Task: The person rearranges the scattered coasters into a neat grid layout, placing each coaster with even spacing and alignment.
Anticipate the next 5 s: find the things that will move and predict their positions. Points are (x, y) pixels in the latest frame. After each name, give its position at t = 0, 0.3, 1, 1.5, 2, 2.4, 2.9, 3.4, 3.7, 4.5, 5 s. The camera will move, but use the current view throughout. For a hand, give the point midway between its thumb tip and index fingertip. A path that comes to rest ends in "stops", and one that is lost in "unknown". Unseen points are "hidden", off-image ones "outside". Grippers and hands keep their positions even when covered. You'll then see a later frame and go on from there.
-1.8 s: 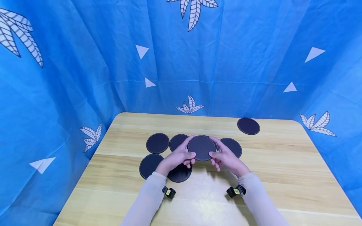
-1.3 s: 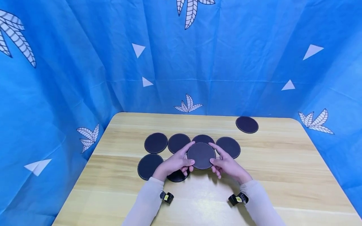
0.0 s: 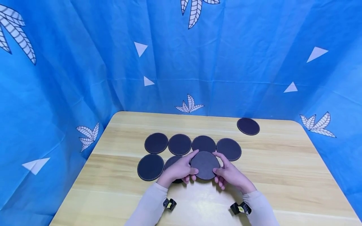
round black coaster: (205, 165) (205, 167) (207, 171) stops
left hand: (197, 161) (198, 163) (198, 165) (198, 164) (198, 164) (198, 163) (198, 163) (199, 158) (208, 151) (231, 125) (236, 122)
right hand: (210, 163) (211, 164) (213, 167) (211, 168) (211, 168) (211, 167) (211, 166) (224, 160) (236, 152) (253, 130) (261, 127)

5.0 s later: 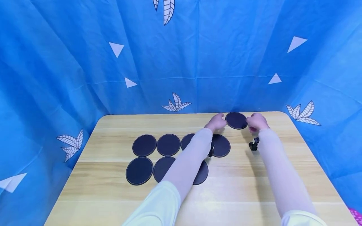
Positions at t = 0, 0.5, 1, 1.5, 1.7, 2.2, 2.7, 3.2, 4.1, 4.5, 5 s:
round black coaster: (236, 121) (237, 120) (236, 119) (228, 115) (227, 115) (225, 118) (226, 124) (225, 130) (225, 140) (225, 143) (225, 148)
left hand: (224, 118) (231, 118) (226, 116) (218, 111) (217, 110) (213, 112) (214, 119) (214, 125) (213, 136) (213, 139) (213, 143)
right hand: (248, 121) (244, 122) (243, 117) (236, 113) (234, 113) (232, 116) (233, 122) (233, 129) (233, 139) (233, 142) (233, 146)

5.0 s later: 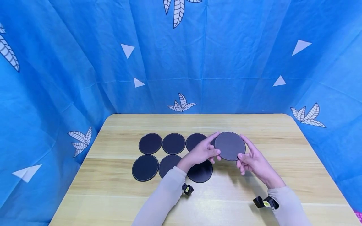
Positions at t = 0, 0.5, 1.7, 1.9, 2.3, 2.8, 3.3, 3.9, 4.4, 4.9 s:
round black coaster: (230, 146) (229, 151) (226, 164) (226, 166) (227, 169) stops
left hand: (218, 142) (218, 147) (215, 160) (215, 161) (216, 162) (218, 165) (217, 164) (213, 164) stops
right hand: (238, 145) (238, 151) (232, 164) (232, 165) stops

